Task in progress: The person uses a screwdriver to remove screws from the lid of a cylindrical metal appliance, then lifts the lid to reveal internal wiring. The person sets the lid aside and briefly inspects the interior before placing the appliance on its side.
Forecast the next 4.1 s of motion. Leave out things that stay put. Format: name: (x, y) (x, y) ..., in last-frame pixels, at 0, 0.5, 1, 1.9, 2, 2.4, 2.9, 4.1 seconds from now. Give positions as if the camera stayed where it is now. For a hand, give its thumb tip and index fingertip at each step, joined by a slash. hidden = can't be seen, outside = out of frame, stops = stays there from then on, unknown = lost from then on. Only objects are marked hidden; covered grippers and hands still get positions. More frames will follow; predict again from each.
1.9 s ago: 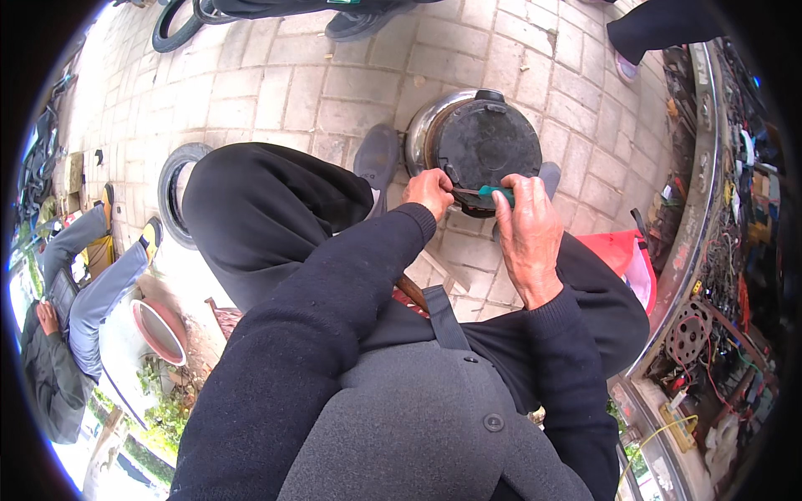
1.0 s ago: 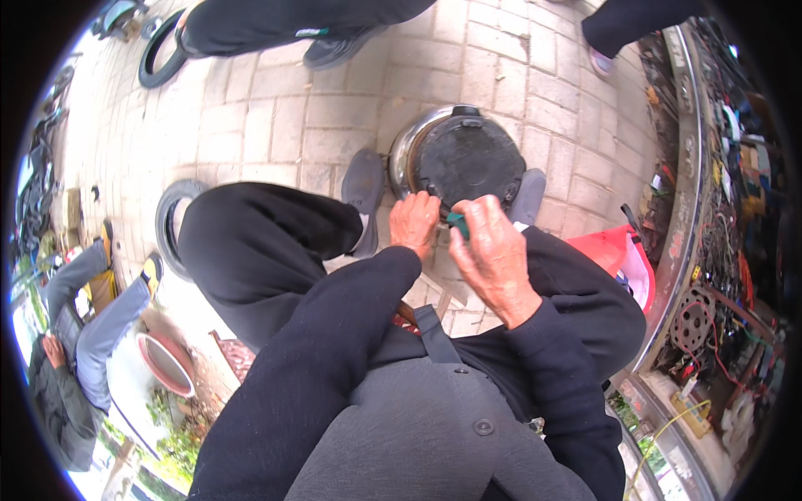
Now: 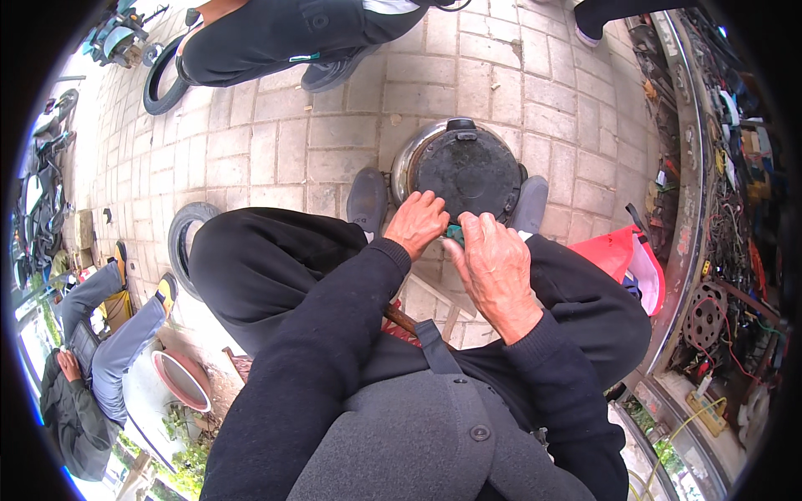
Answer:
green-handled screwdriver: (452, 232) (455, 231) (496, 228) (579, 223) (588, 221) (579, 221) (589, 204) (613, 227)
left hand: (433, 224)/(434, 221) (437, 222)/(435, 220) (433, 226)/(430, 219) (392, 154)/(386, 153) (375, 153)/(373, 158) (349, 162)/(341, 165) (363, 192)/(356, 199) (453, 279)/(447, 283)
right hand: (462, 248)/(464, 224) (454, 246)/(467, 214) (448, 243)/(454, 219) (613, 234)/(615, 229) (622, 234)/(623, 231) (617, 235)/(618, 229) (627, 224)/(629, 219) (648, 251)/(649, 240)

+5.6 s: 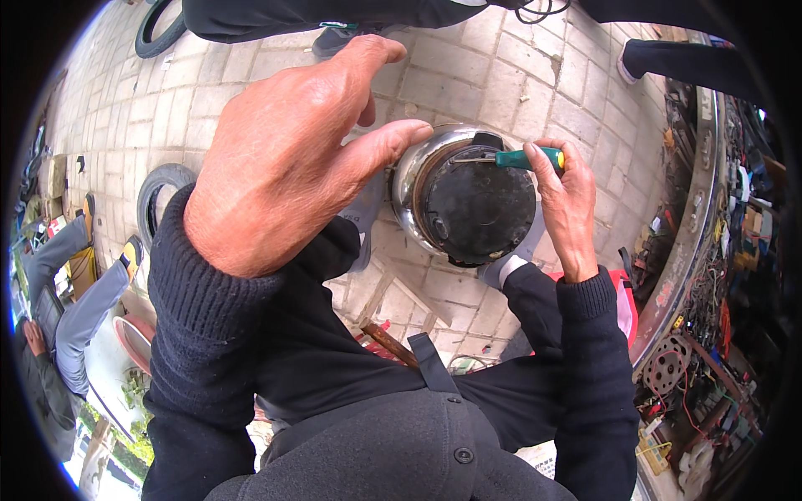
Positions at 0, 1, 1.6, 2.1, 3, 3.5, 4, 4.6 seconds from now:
green-handled screwdriver: (508, 159) (496, 171) (482, 153) (492, 159) (494, 159) (504, 156) (497, 160) (478, 154)
left hand: (401, 134)/(397, 52) (400, 136)/(403, 65) (405, 139)/(410, 72) (406, 136)/(410, 72) (405, 139)/(410, 71) (410, 143)/(412, 70) (408, 143)/(407, 70) (406, 135)/(401, 67)
right hand: (527, 148)/(536, 150) (506, 190)/(517, 167) (484, 143)/(513, 138) (495, 154)/(519, 147) (506, 148)/(528, 149) (524, 139)/(547, 153) (510, 150)/(531, 151) (480, 159)/(491, 139)

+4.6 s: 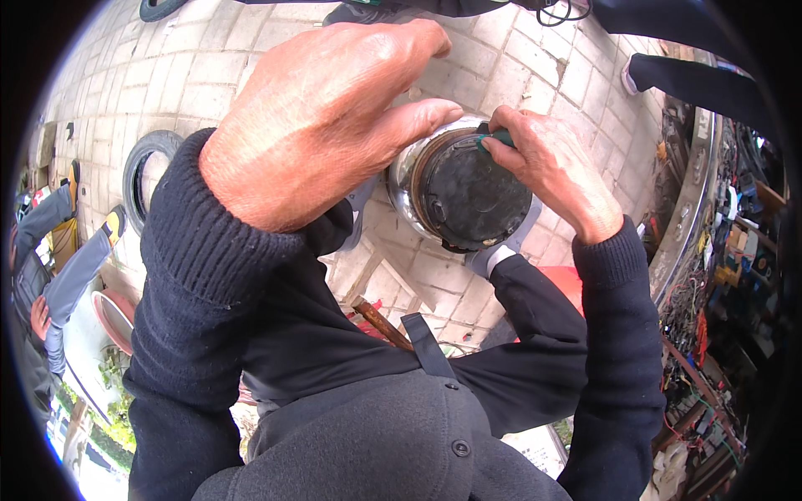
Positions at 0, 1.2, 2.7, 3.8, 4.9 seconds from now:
green-handled screwdriver: (489, 142) (504, 152) (509, 163) (526, 166) (513, 224)
left hand: (441, 111)/(443, 46) (336, 159)/(328, 90) (340, 137)/(338, 67) (332, 93)/(339, 30) (348, 115)/(362, 48)
right hand: (491, 147)/(503, 129) (515, 154)/(513, 148) (517, 168)/(526, 165) (537, 180)/(542, 169) (522, 247)/(520, 224)

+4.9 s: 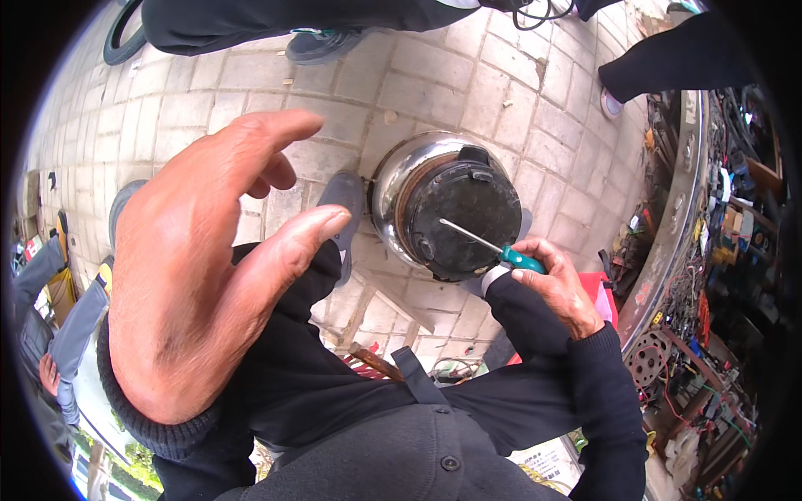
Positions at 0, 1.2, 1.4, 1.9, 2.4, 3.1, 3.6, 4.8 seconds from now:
green-handled screwdriver: (504, 253) (483, 262) (483, 262) (505, 259) (557, 234) (550, 230) (551, 227) (568, 220)
left hand: (306, 219)/(308, 125) (330, 206)/(326, 124) (334, 205)/(329, 126) (334, 214)/(329, 136) (358, 232)/(368, 154) (344, 241)/(354, 153) (350, 242)/(354, 155) (396, 175)/(389, 170)
right hand: (514, 277)/(511, 252) (500, 282)/(494, 265) (500, 284)/(495, 266) (519, 279)/(512, 268) (567, 248)/(559, 242) (560, 244)/(555, 239) (564, 243)/(562, 229) (551, 238)/(552, 240)

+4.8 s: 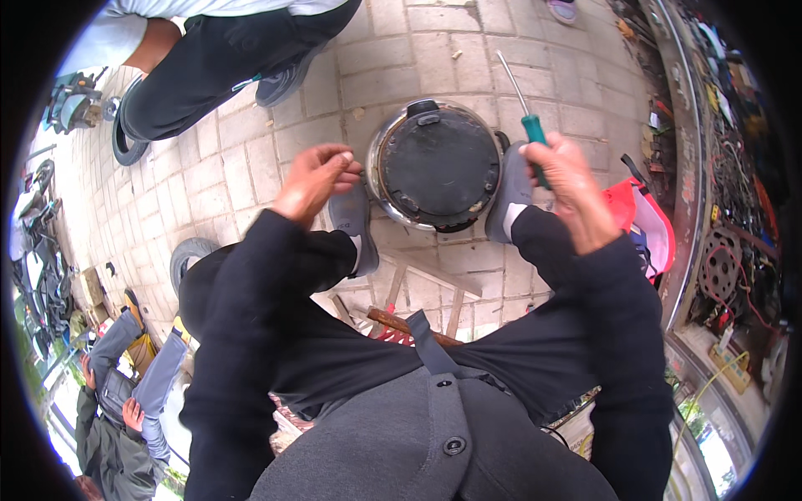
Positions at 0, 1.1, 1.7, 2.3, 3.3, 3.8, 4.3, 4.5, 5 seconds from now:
green-handled screwdriver: (530, 121) (493, 159) (498, 162) (505, 161) (486, 118) (430, 124) (438, 150) (437, 145) (470, 147)
left hand: (346, 151)/(349, 152) (409, 195)/(395, 190) (392, 191)/(387, 189) (384, 190)/(386, 188) (397, 192)/(391, 195) (399, 190)/(394, 195) (398, 186)/(396, 194) (398, 186)/(396, 193) (393, 191)/(397, 195)
right hand: (520, 146)/(526, 149) (488, 177)/(499, 177) (488, 173)/(499, 181) (495, 172)/(500, 181) (489, 135)/(495, 125) (440, 136)/(443, 117) (445, 164)/(441, 142) (445, 159)/(441, 135) (479, 155)/(480, 136)

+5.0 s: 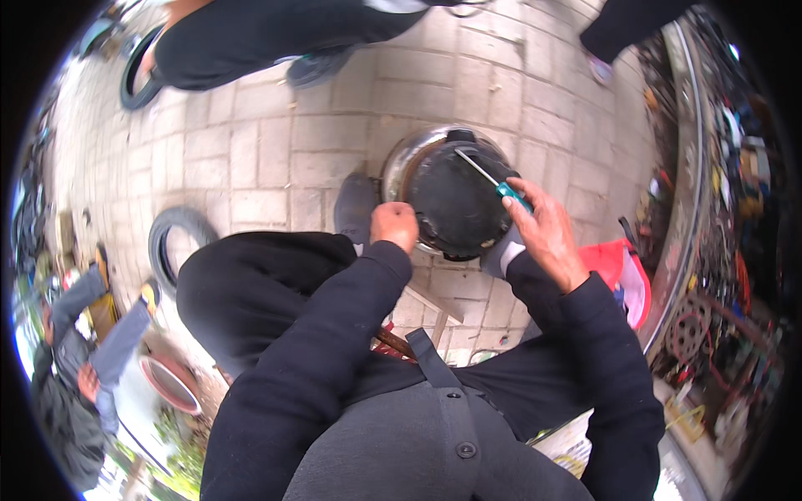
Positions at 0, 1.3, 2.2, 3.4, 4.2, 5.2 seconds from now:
green-handled screwdriver: (501, 188) (576, 186) (565, 179) (558, 172) (537, 169) (533, 157)
left hand: (406, 207)/(407, 211) (578, 195)/(575, 184) (573, 191)/(569, 178) (571, 174)/(565, 166) (503, 157)/(497, 116) (357, 117)/(357, 93)
right hand: (509, 199)/(512, 179) (566, 183)/(581, 180) (558, 172)/(574, 171) (554, 173)/(560, 158) (547, 177)/(554, 167) (538, 150)/(543, 140)

